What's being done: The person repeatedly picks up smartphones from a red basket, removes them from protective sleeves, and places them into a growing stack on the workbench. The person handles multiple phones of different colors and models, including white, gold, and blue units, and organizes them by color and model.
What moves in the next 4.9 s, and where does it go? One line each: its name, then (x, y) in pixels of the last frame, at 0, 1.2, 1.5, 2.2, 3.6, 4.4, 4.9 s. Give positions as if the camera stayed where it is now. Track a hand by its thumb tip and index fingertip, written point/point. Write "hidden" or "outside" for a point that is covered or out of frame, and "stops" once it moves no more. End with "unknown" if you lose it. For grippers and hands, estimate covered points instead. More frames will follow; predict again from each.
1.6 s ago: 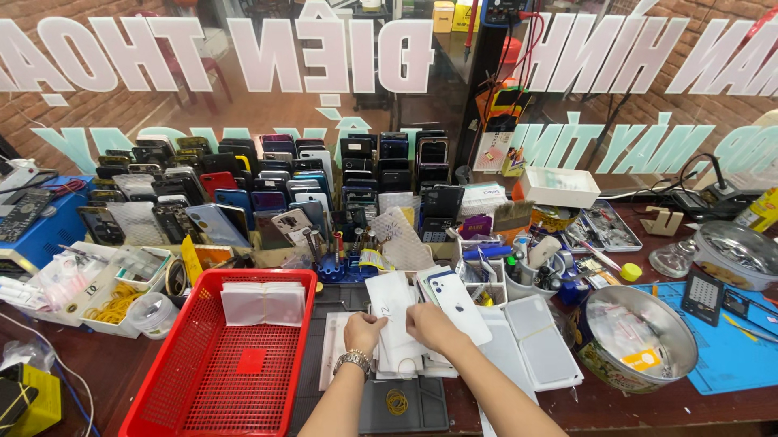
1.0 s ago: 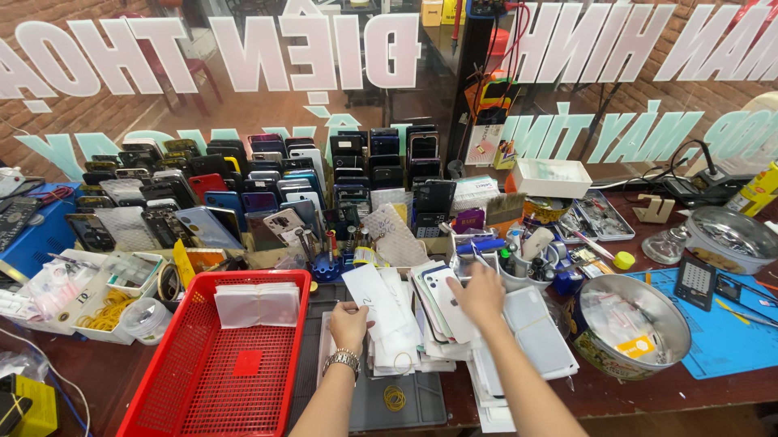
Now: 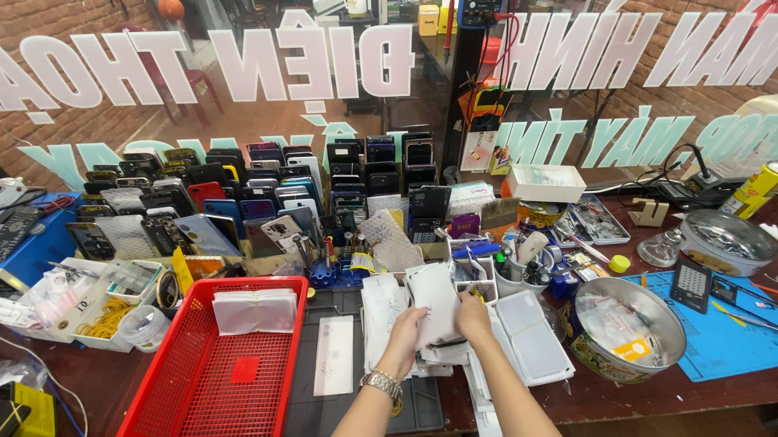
white iPhone back panel: (435, 301) (418, 291) (408, 295) (405, 251) hidden hidden hidden
white sleeve marked 12: (383, 310) (385, 289) (369, 307) (381, 315) (304, 331) (310, 352) (310, 352)
white sleeve with blue scribble: hidden hidden hidden hidden (389, 327) (387, 318) (373, 307)
left hand: (422, 309)/(431, 308) (383, 297)/(387, 300) (363, 280)/(367, 284) (390, 298)/(393, 301) (326, 345)/(312, 319) (384, 316)/(362, 315) (361, 304)/(358, 310)
right hand: (448, 304)/(459, 297) (423, 286)/(421, 286) (418, 287)/(416, 282) (409, 261)/(414, 243) (379, 285)/(384, 266) (437, 302)/(461, 291) (452, 287)/(457, 285)

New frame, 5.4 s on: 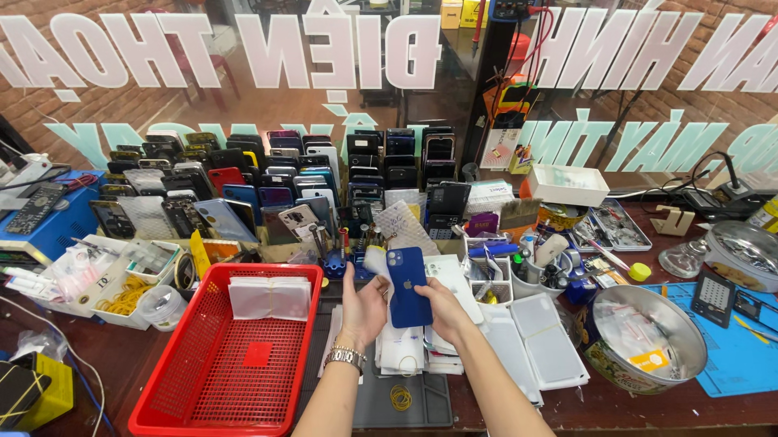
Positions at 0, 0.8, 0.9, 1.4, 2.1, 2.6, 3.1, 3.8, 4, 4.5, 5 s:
blue iPhone back panel: (408, 286) (441, 253) (446, 242) (431, 247) (404, 275) (380, 323) (347, 321) (345, 344) (345, 344) hidden hidden
white sleeve with blue scribble: (379, 269) (390, 309) (394, 307) (396, 310) (388, 324) (378, 324) (345, 324) (343, 346) (343, 346) (343, 346) hidden
second white iPhone back panel: (452, 285) (452, 285) (452, 285) (452, 285) (452, 285) (452, 285) (452, 285) (445, 303) (463, 301) (474, 284) (390, 307)
white sleeve with large black writing: hidden hidden hidden hidden hidden hidden (398, 307) (399, 311) (399, 308) (390, 303) (361, 274)
left hand: (362, 267)/(389, 275) (387, 286)/(391, 285) (394, 289)/(398, 294) (401, 296)/(403, 296) (393, 294)/(400, 297) (379, 284)/(385, 287) (342, 327)/(330, 303) (402, 311)/(393, 296) (404, 319)/(375, 308) (382, 308)/(371, 308) (366, 263)/(372, 263)
right hand: (416, 287)/(411, 283) (440, 259)/(444, 246) (447, 251)/(455, 237) (431, 255)/(440, 239) (412, 275)/(412, 250) (392, 276)/(389, 274) (374, 310)/(380, 288) (451, 292)/(475, 280) (451, 303)/(477, 288) (458, 282)/(461, 276) (401, 292)/(395, 284)

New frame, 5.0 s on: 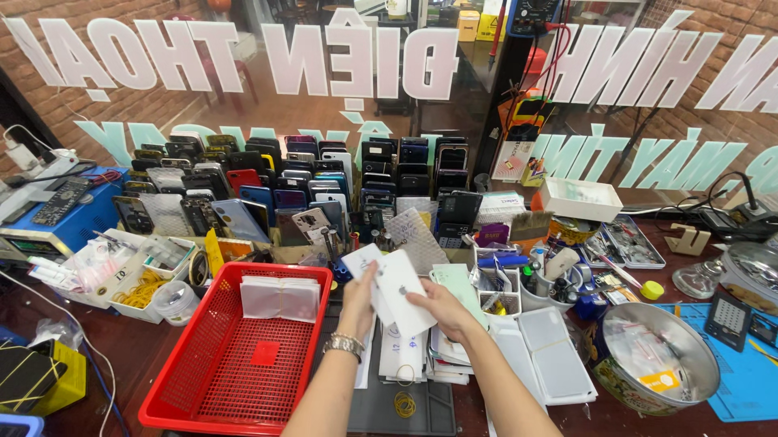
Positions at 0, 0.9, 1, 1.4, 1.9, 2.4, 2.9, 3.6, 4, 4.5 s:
second white iPhone back panel: (405, 294) (442, 231) (438, 233) (453, 234) (450, 232) (455, 225) (448, 229) (434, 246) (443, 247) (446, 246)
white sleeve with large black writing: (370, 277) (401, 300) (400, 303) (401, 306) (391, 298) (399, 296) (392, 300) (403, 311) stops
left hand: (375, 266)/(380, 267) (416, 288)/(410, 288) (416, 287)/(412, 290) (416, 295)/(414, 296) (407, 288)/(406, 288) (414, 292)/(413, 289) (408, 285)/(408, 290) (406, 285)/(410, 288) (401, 273)/(408, 279) (398, 272)/(406, 277)
right hand: (408, 297)/(403, 288) (431, 244)/(434, 232) (432, 246)/(433, 234) (438, 249)/(441, 237) (444, 244)/(446, 233) (443, 239)/(446, 228) (440, 242)/(442, 232) (432, 256)/(431, 247) (436, 256)/(434, 245) (439, 255)/(438, 243)

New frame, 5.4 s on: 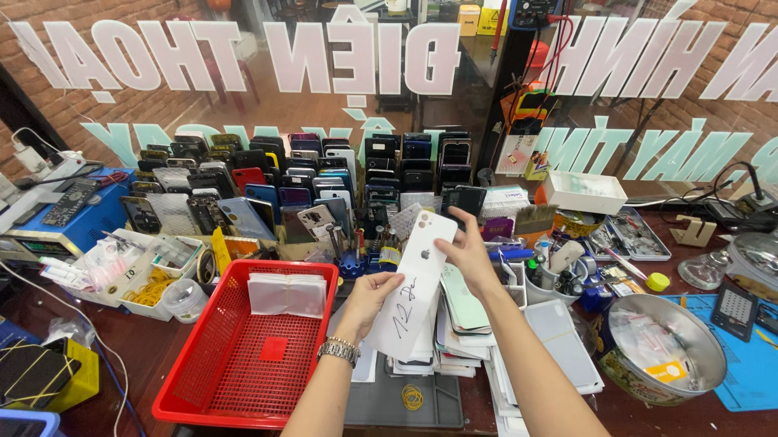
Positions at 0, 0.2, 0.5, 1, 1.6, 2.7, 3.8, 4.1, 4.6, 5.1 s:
second white iPhone back panel: (425, 255) (391, 287) (367, 310) (385, 310) hidden hidden hidden hidden hidden hidden
white sleeve with large black writing: (404, 310) (389, 302) (367, 312) (385, 310) (374, 336) hidden hidden hidden hidden hidden
mint green iPhone back panel: (464, 300) (464, 300) (464, 300) (464, 300) (464, 300) (460, 291) (449, 233) (442, 246) (416, 284) (423, 262)
white sleeve with long blue writing: hidden hidden hidden (351, 303) (363, 296) (404, 317) (407, 330) (385, 301) (370, 286) (383, 330)
left hand: (400, 277)/(407, 278) (381, 269)/(387, 269) (353, 276)/(342, 268) (357, 341)/(350, 328) (343, 324)/(340, 309) (397, 291)/(402, 296) (415, 306)/(417, 306) (365, 277)/(372, 273) (308, 281)/(352, 270) (389, 303)/(395, 308)
right hand: (436, 244)/(445, 217) (408, 264)/(403, 248) (379, 302)/(388, 279) (398, 300)/(396, 291) (389, 321)/(384, 313) (468, 277)/(474, 274) (456, 246)/(460, 240) (449, 252)/(448, 247) (419, 285)/(420, 274) (426, 264)/(432, 248)

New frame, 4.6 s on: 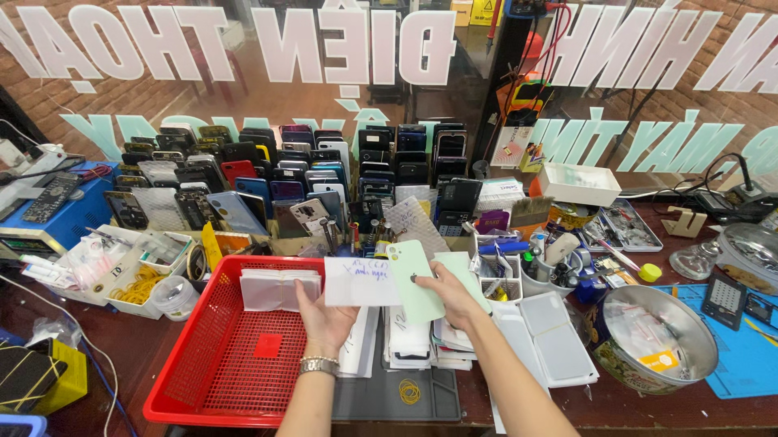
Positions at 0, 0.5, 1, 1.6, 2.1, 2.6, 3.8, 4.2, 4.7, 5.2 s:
mint green iPhone back panel: (416, 280) (423, 257) (432, 245) (421, 244) (396, 264) (364, 318) (352, 343) stops
white sleeve with long blue writing: (367, 282) (379, 327) (386, 315) (388, 316) (379, 324) (361, 323) (350, 341) stops
left hand: (304, 278)/(349, 266) (387, 299)/(393, 304) (391, 297)/(392, 296) (394, 301)/(395, 297) (383, 296)/(392, 297) (362, 291)/(368, 292) (299, 290)/(308, 286) (299, 290)/(308, 286) (306, 289)/(314, 285) (307, 291)/(316, 287)
right hand: (417, 280)/(417, 269) (423, 259)/(429, 243) (434, 250)/(443, 233) (424, 250)/(431, 233) (404, 254)/(406, 236) (381, 305)/(387, 283) (325, 319)/(330, 310) (319, 322)/(327, 310) (319, 327)/(320, 328) (321, 331)/(320, 334)

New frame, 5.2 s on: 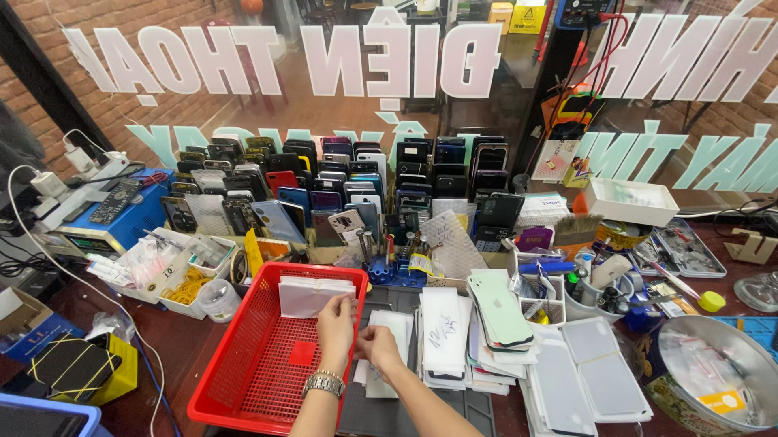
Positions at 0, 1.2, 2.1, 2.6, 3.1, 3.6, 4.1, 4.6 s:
mint green iPhone back panel: (387, 352) (418, 356) (418, 356) (418, 356) hidden hidden hidden hidden
white sleeve with long blue writing: (387, 352) (414, 356) (414, 356) (414, 356) hidden hidden hidden hidden
second mint green iPhone back panel: (500, 308) (500, 308) (504, 301) (506, 303) (515, 277) (504, 286) stops
white sleeve with blue 12 label: (356, 318) (452, 296) (448, 315) (449, 355) (407, 344) (407, 360) stops
white sleeve with two-line black writing: (442, 330) (442, 330) (442, 330) (442, 330) (442, 330) (442, 330) (448, 319) (405, 296)
left hand: (346, 299)/(354, 295) (426, 308)/(426, 302) (422, 305)/(425, 297) (444, 323)/(445, 317) (385, 319)/(382, 308) (426, 328)/(407, 304) (468, 358)/(440, 314) (411, 316)/(412, 305)
right hand: (357, 339)/(356, 342) (462, 285)/(461, 280) (487, 320)/(518, 291) (497, 316)/(521, 290) (515, 281)/(509, 275) (505, 290)/(500, 281) stops

